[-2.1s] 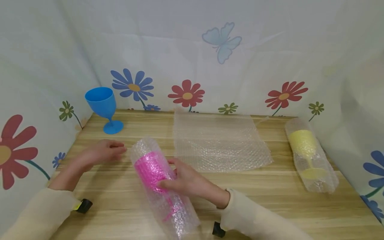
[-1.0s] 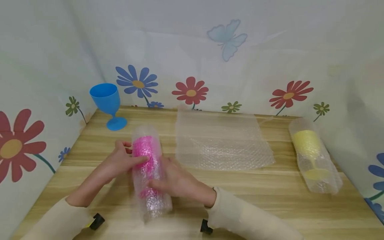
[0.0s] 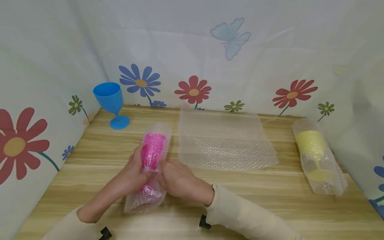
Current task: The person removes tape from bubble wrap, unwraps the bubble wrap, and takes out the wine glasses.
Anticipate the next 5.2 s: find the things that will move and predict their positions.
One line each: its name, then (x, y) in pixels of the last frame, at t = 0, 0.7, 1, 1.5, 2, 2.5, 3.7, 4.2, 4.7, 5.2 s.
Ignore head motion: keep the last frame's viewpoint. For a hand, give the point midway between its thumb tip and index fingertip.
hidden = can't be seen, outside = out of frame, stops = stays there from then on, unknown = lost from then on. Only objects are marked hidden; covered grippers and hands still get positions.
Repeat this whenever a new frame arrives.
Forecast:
pink plastic wine glass: (152, 160) (154, 160) (154, 160) (155, 160) (155, 160) (153, 160) (145, 159) (146, 160) (146, 165) (145, 169)
clear bubble wrap sheet: (149, 170) (151, 169) (151, 170) (154, 169) (154, 169) (152, 169) (142, 170) (144, 170) (144, 175) (146, 180)
left hand: (146, 157) (147, 156) (149, 155) (149, 156) (148, 157) (149, 153) (140, 144) (143, 144) (144, 148) (142, 144)
right hand: (158, 174) (157, 176) (159, 174) (158, 175) (159, 174) (160, 171) (176, 149) (154, 142) (157, 147) (154, 150)

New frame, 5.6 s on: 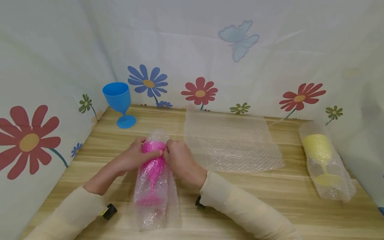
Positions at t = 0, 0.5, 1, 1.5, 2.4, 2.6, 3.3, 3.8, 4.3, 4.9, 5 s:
pink plastic wine glass: (153, 168) (152, 168) (154, 168) (154, 168) (153, 167) (151, 168) (146, 169) (144, 169) (142, 169) (139, 170) (138, 169)
clear bubble wrap sheet: (155, 180) (156, 181) (157, 181) (159, 181) (156, 180) (153, 180) (147, 182) stops
left hand: (151, 145) (150, 147) (152, 147) (153, 147) (148, 146) (147, 146) (148, 152) (145, 152) (142, 153) (146, 157) (146, 157)
right hand: (163, 151) (162, 149) (161, 147) (155, 144) (166, 140) (166, 138) (168, 137) (172, 158) (162, 169) stops

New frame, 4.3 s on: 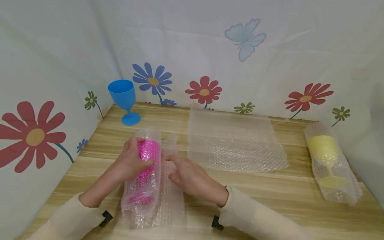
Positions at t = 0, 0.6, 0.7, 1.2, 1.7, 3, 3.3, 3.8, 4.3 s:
pink plastic wine glass: (146, 167) (142, 167) (142, 167) (137, 162) (133, 160) (128, 157) (123, 157) (116, 157) (114, 157)
clear bubble wrap sheet: (153, 179) (152, 180) (152, 180) (151, 173) (151, 170) (149, 167) (148, 167) (145, 168) (144, 169)
left hand: (146, 150) (150, 154) (150, 155) (144, 151) (137, 149) (128, 151) (121, 152) (111, 155) (107, 156)
right hand: (165, 166) (165, 170) (165, 169) (166, 162) (167, 160) (172, 155) stops

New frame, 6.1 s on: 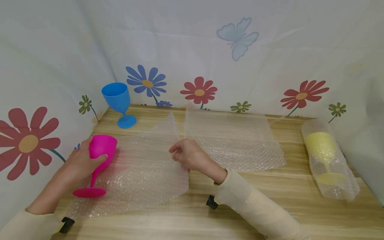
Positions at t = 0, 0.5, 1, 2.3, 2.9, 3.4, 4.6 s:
pink plastic wine glass: (99, 161) (97, 161) (94, 161) (93, 150) (93, 137) (102, 126) (121, 118)
clear bubble wrap sheet: (137, 171) (137, 170) (136, 171) (138, 171) (143, 169) (159, 161) (208, 141)
left hand: (95, 149) (94, 148) (88, 148) (88, 137) (90, 130) (101, 121) (121, 113)
right hand: (168, 154) (168, 153) (168, 154) (170, 155) (174, 153) (190, 144) (237, 130)

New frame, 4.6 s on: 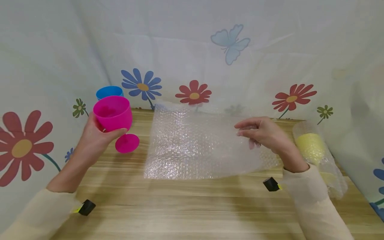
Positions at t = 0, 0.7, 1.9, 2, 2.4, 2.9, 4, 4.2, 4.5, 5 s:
pink plastic wine glass: (116, 121) (125, 117) (138, 110) stops
clear bubble wrap sheet: (204, 143) (219, 138) (229, 140) (229, 140) (227, 141) (225, 141) stops
left hand: (116, 115) (123, 112) (135, 106) stops
right hand: (232, 131) (249, 127) (252, 132) (252, 132) (250, 132) (244, 133) (240, 136) (239, 136) (240, 139) (240, 140)

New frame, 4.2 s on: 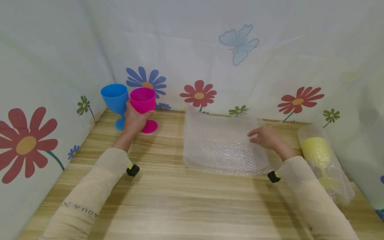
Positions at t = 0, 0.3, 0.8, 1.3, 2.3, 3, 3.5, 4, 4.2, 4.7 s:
yellow wine glass in bubble wrap: (323, 163) (323, 163) (323, 163) (323, 163) (323, 163) (323, 163) (323, 164) (330, 157) (331, 145) (295, 139)
right hand: (244, 138) (244, 140) (245, 142) (246, 141) (292, 131) (316, 153) (317, 159) (329, 154) (329, 146) (288, 137)

